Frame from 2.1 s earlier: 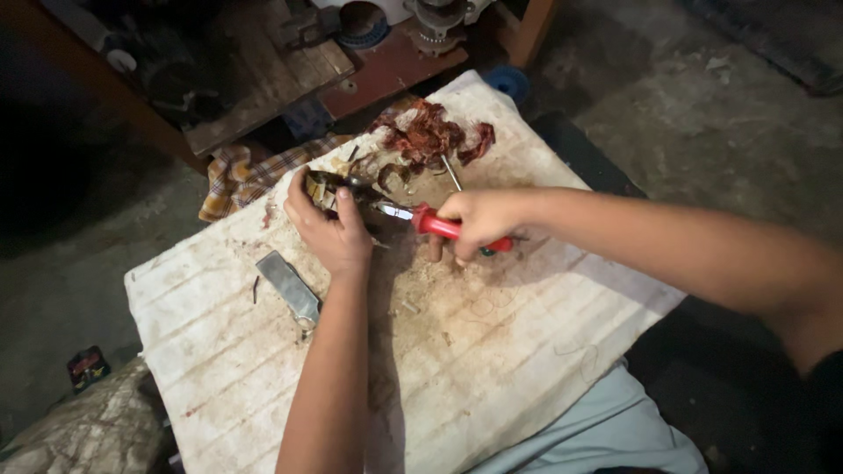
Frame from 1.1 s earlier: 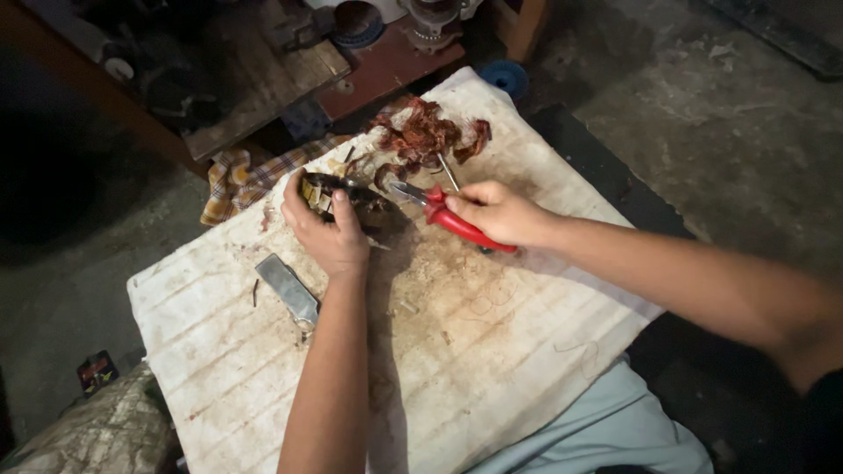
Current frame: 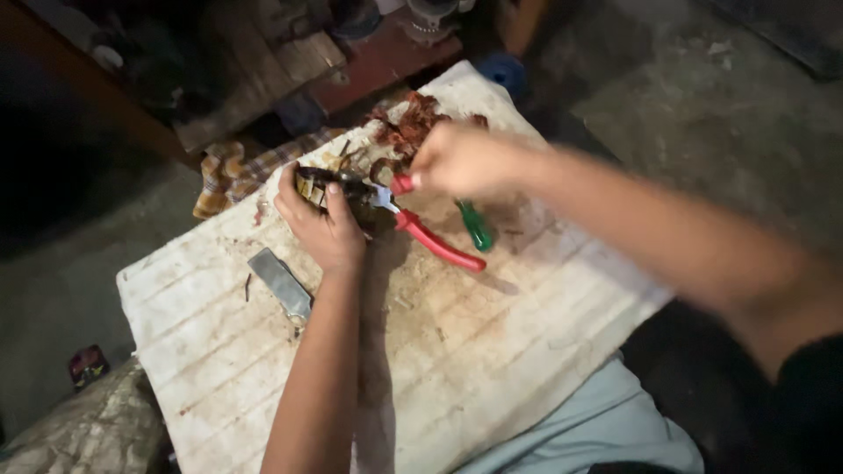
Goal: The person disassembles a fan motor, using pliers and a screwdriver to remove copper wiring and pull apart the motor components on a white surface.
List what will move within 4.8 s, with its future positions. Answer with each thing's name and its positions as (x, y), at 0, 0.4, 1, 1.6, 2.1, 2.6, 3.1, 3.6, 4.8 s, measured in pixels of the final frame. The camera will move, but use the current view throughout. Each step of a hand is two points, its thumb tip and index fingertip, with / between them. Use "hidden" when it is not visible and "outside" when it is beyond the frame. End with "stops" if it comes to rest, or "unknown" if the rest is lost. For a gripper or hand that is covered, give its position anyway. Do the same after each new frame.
red-handled cutting pliers: (414, 208) (411, 206) (410, 190) (404, 222) (403, 226) (411, 211) (416, 237) (407, 245) (445, 182)
right hand: (419, 183)/(418, 187) (411, 185)/(407, 177) (410, 172)/(407, 173) (422, 202)/(415, 206) (414, 206)/(414, 206) (416, 212)/(407, 208) (455, 258)/(402, 242) (449, 270)/(428, 250) (481, 215)/(445, 180)

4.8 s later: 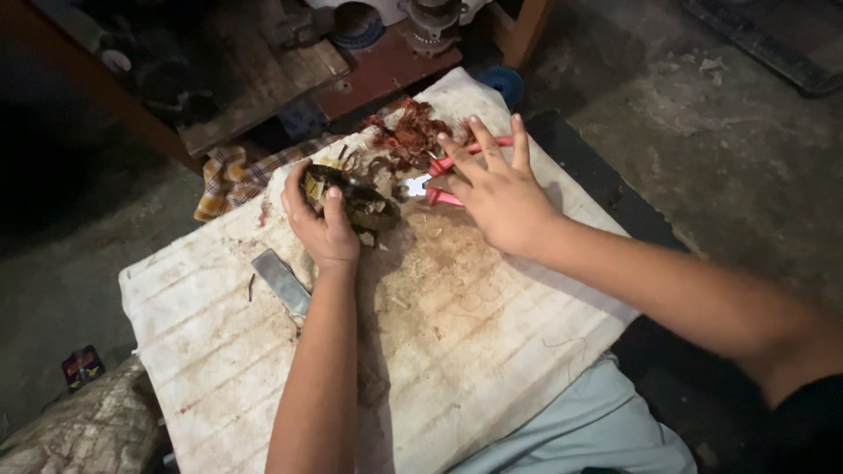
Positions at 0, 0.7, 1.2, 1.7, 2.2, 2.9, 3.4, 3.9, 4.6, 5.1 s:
red-handled cutting pliers: (448, 179) (425, 183) (426, 208) (429, 227) (417, 205) (421, 241) (427, 237) (424, 239) (423, 246) (410, 254)
green-handled screwdriver: hidden hidden (478, 210) (487, 227) (490, 221) (494, 213) stops
right hand: (483, 212)/(448, 178) (456, 210)/(432, 170) (458, 229)/(439, 232) (471, 257)/(445, 254) (468, 222)/(459, 214) (454, 266)/(434, 247) (442, 270)/(412, 261) (439, 257)/(427, 247) (442, 268)/(421, 261) (471, 242)/(389, 231)

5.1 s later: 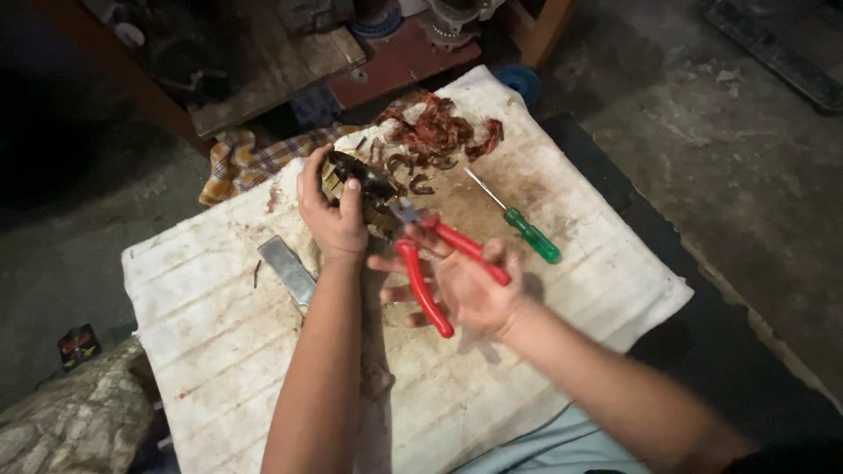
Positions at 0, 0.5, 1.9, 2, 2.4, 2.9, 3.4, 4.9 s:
red-handled cutting pliers: (428, 252) (423, 251) (452, 180) (453, 166) (447, 183) (457, 183) (452, 186) (449, 186)
left hand: (354, 182)/(329, 150) (359, 190)/(332, 152) (354, 187)/(326, 151) (357, 185)/(326, 151) (348, 185)/(314, 143) (379, 204)/(311, 151) (405, 209)/(320, 150) (415, 227)/(316, 148)
right hand: (491, 242)/(407, 227) (468, 254)/(416, 208) (472, 230)/(467, 211) (466, 218)/(455, 199) (468, 211)/(422, 179) (485, 197)/(420, 173) (488, 203)/(416, 174) (495, 198)/(413, 178)

